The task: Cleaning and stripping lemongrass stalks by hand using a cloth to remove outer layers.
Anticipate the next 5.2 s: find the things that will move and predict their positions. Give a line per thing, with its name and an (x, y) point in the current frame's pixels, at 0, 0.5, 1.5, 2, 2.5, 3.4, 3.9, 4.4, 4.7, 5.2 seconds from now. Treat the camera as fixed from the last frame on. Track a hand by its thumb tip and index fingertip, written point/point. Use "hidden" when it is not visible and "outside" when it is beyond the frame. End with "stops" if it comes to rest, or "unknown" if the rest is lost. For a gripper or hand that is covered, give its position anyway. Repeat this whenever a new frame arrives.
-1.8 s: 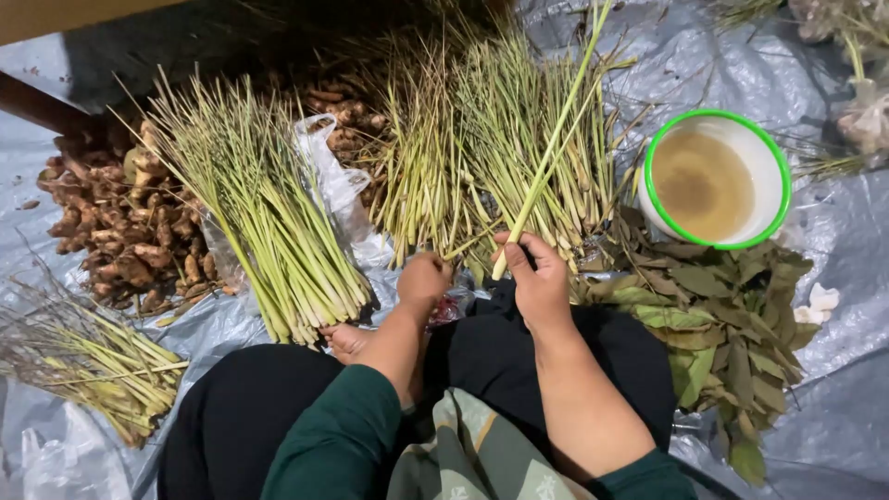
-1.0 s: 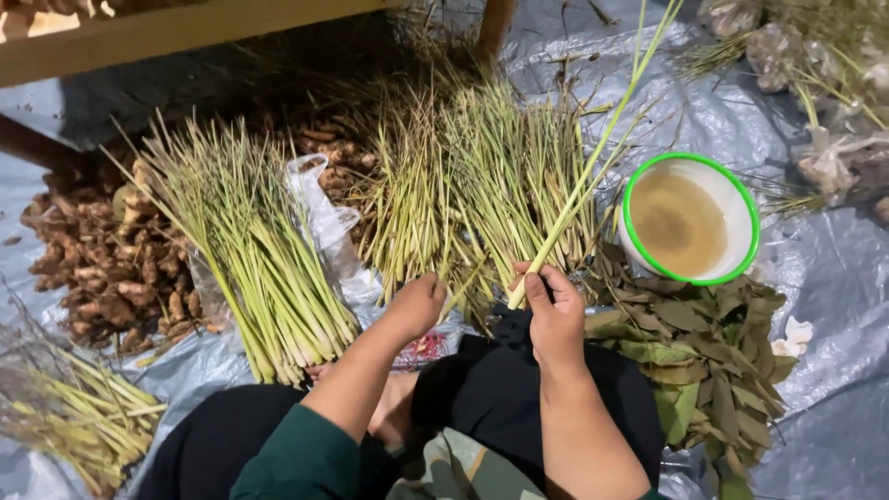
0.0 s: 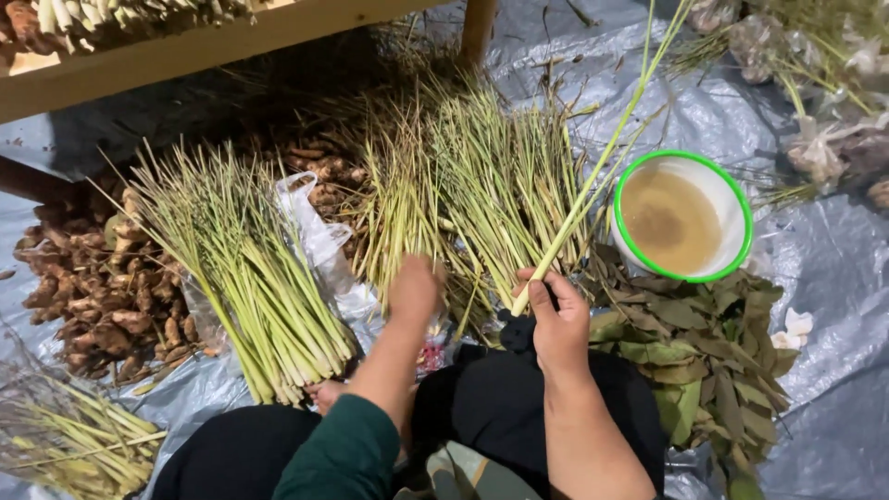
long pale green lemongrass stalk: (608, 150) (635, 157) (373, 202) (291, 258) (294, 257) (195, 294) (134, 357) (169, 343) (163, 312) (363, 245)
black cloth: (517, 333) (527, 328) (455, 392) (430, 445) (411, 421) (411, 402) (398, 404) (455, 354) (526, 227) (417, 367)
dry lemongrass sheath strip: hidden hidden hidden hidden hidden (325, 264) (328, 224) (452, 223) (551, 145) hidden
left hand: (433, 268)/(427, 269) (493, 333)/(482, 339) (410, 312)/(406, 291) (367, 368)/(358, 343) (369, 366)/(365, 358) (334, 353)/(342, 342) (322, 364)/(333, 358) (259, 353)/(261, 343) (281, 348)/(284, 334) (419, 369)/(393, 331)
right hand: (531, 280)/(520, 273) (552, 277)/(540, 267) (415, 344)/(415, 340) (383, 391)/(385, 369) (379, 375)/(383, 376) (392, 353)/(390, 350) (391, 338)/(388, 345) (459, 289)/(457, 292) (555, 188)/(559, 193) (437, 329)/(409, 307)

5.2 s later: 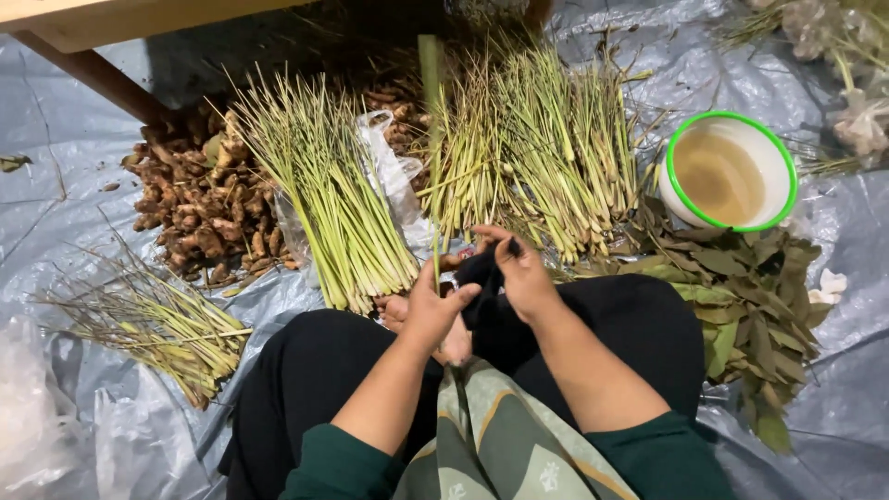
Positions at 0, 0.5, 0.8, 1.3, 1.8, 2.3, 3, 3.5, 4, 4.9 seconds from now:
long pale green lemongrass stalk: (435, 181) (352, 167) (349, 183) (351, 203) (374, 182) (348, 195) (539, 159) (559, 154) (557, 167) (552, 192)
black cloth: (483, 275) (444, 283) (451, 276) (484, 258) (438, 329) (461, 282) (483, 270) (496, 269) (485, 272) (491, 266)
left hand: (477, 290)/(454, 258) (419, 263)/(409, 256) (414, 261)/(409, 261) (395, 259)/(390, 243) (429, 274)/(425, 259) (394, 262)/(397, 244) (491, 309)/(477, 312) (462, 284)/(462, 294) (487, 307)/(471, 295) (501, 327)/(487, 308)
right hand: (505, 237)/(476, 227) (460, 297)/(457, 282) (465, 293)/(467, 265) (496, 272)/(497, 277) (444, 294)/(429, 318) (471, 268)/(475, 295) (502, 258)/(495, 266) (524, 252)/(514, 254) (494, 264)/(489, 269) (532, 246)/(522, 259)

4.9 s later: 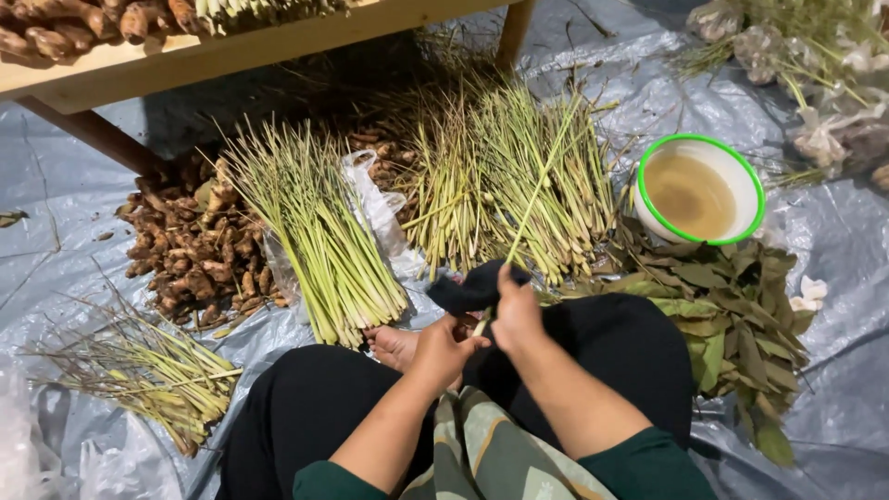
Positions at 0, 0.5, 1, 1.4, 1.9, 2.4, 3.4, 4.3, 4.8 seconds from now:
long pale green lemongrass stalk: (528, 215) (535, 230) (527, 233) (529, 297) (517, 316) (379, 191) (283, 285) (305, 269) (307, 274)
black cloth: (475, 287) (512, 281) (487, 286) (554, 245) (569, 238) (475, 266) (441, 344) (423, 367) (427, 316)
left hand: (487, 346)/(473, 328) (486, 343)/(487, 339) (480, 346)/(484, 346) (454, 402)/(466, 404) (433, 410)/(444, 412) (427, 326)/(416, 320) (363, 301)/(367, 311) (381, 306)/(383, 317) (370, 301)/(381, 300)
right hand: (512, 267)/(505, 280) (570, 248)/(522, 245) (523, 257)/(512, 283) (585, 223)/(568, 228) (591, 223)/(596, 221) (493, 277)/(507, 261) (439, 308)/(454, 335) (419, 325)/(430, 345) (428, 306)/(440, 347)

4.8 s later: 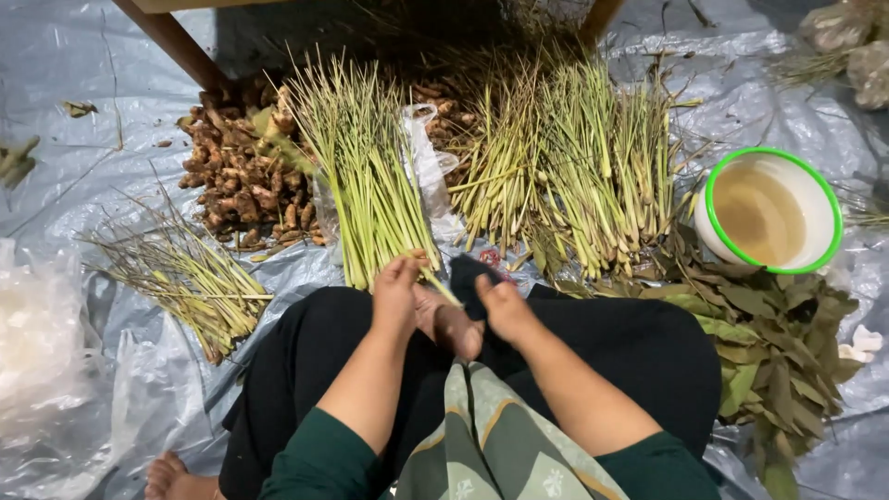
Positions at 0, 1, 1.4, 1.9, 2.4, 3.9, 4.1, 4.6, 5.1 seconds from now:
long pale green lemongrass stalk: (361, 222) (379, 196) (382, 191) (407, 177) (458, 170) (508, 180) (542, 208) (562, 236) (569, 242)
black cloth: (472, 285) (454, 315) (457, 323) (577, 235) (577, 243) (458, 290) (484, 280) (533, 256) (546, 252)
left hand: (419, 260)/(430, 261) (446, 284)/(443, 266) (440, 276)/(431, 267) (423, 263)/(430, 251) (461, 300)/(459, 267) (485, 312)/(469, 309) (477, 310)/(476, 310) (494, 331)/(490, 323) (493, 344)/(485, 332)
right hand: (476, 275)/(480, 317) (444, 318)/(452, 312) (451, 323)/(456, 317) (586, 218)/(580, 233) (595, 222)/(589, 229) (486, 276)/(476, 290) (512, 256)/(501, 271) (566, 232)/(551, 251) (567, 232)/(559, 237)

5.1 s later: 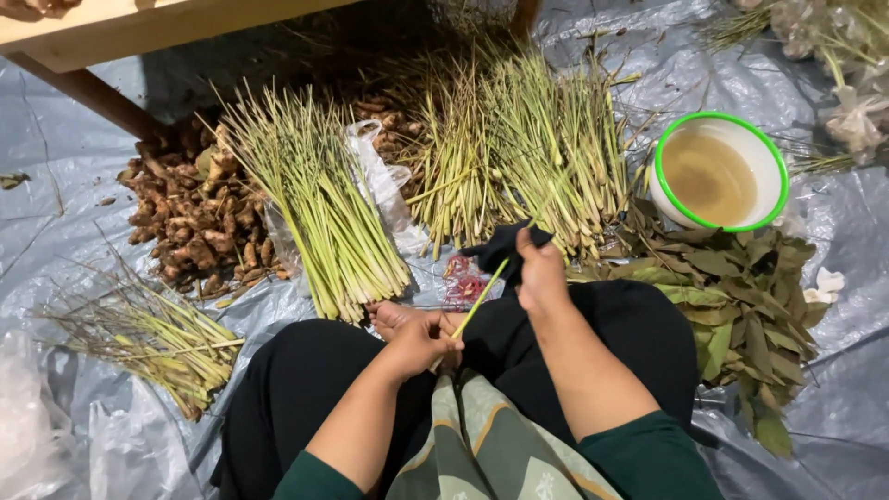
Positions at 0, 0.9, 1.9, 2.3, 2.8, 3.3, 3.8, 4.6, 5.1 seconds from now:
long pale green lemongrass stalk: (525, 236) (548, 293) (247, 202) (275, 232) hidden hidden hidden hidden hidden
black cloth: (504, 250) (616, 223) (424, 355) (423, 368) (419, 364) (414, 365) (415, 363) (453, 316) (670, 206)
left hand: (465, 349)/(456, 337) (453, 370)/(453, 359) (304, 268)/(285, 260) (296, 281)/(279, 277) (339, 326)/(289, 287) (337, 307)/(304, 252) (378, 303)/(375, 279) (365, 277)/(367, 272) (414, 270)/(418, 254)
right hand: (521, 228)/(516, 233) (662, 193)/(650, 199) (416, 334)/(422, 354) (414, 353)/(428, 368) (408, 359)/(428, 371) (406, 359)/(413, 369) (403, 355)/(414, 367) (449, 285)/(456, 309) (695, 222)/(685, 186)

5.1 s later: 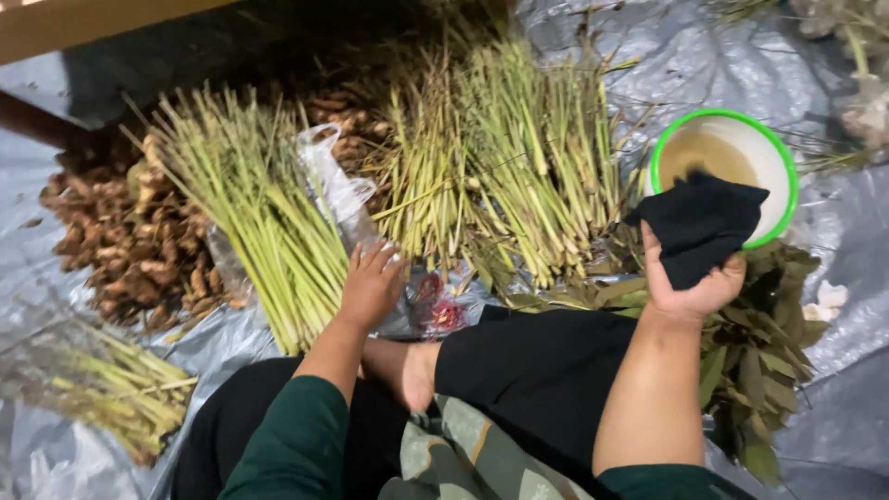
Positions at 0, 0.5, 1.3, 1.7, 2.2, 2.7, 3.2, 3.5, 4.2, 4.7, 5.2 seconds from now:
black cloth: (699, 225) (681, 192) (680, 202) (678, 201) (673, 205) (678, 191) (678, 204) (670, 204) (670, 201) (626, 205) (506, 270)
green lemongrass stalk with outer layers: hidden hidden hidden hidden hidden hidden hidden hidden (553, 155) (483, 233) (326, 207)
lemongrass stalk with whitish base: hidden hidden (480, 120) (552, 110) (556, 105) hidden hidden hidden hidden hidden hidden
left hand: (399, 279)/(404, 261) (500, 231)/(497, 225) (509, 171)/(487, 168) (580, 171)/(565, 183) (561, 172)/(554, 175) (463, 212)/(456, 206) (557, 255)/(572, 242) (561, 224)/(569, 217) (555, 237)/(569, 229) (498, 345)/(506, 318) (412, 315)/(408, 284)
right hand: (728, 247)/(720, 202) (736, 204)/(711, 188) (715, 225)/(706, 202) (699, 222)/(696, 206) (696, 219)/(691, 207) (696, 213)/(698, 184) (703, 213)/(694, 203) (704, 216)/(684, 205) (712, 207)/(691, 193) (673, 196)/(647, 172) (499, 248)/(500, 234)

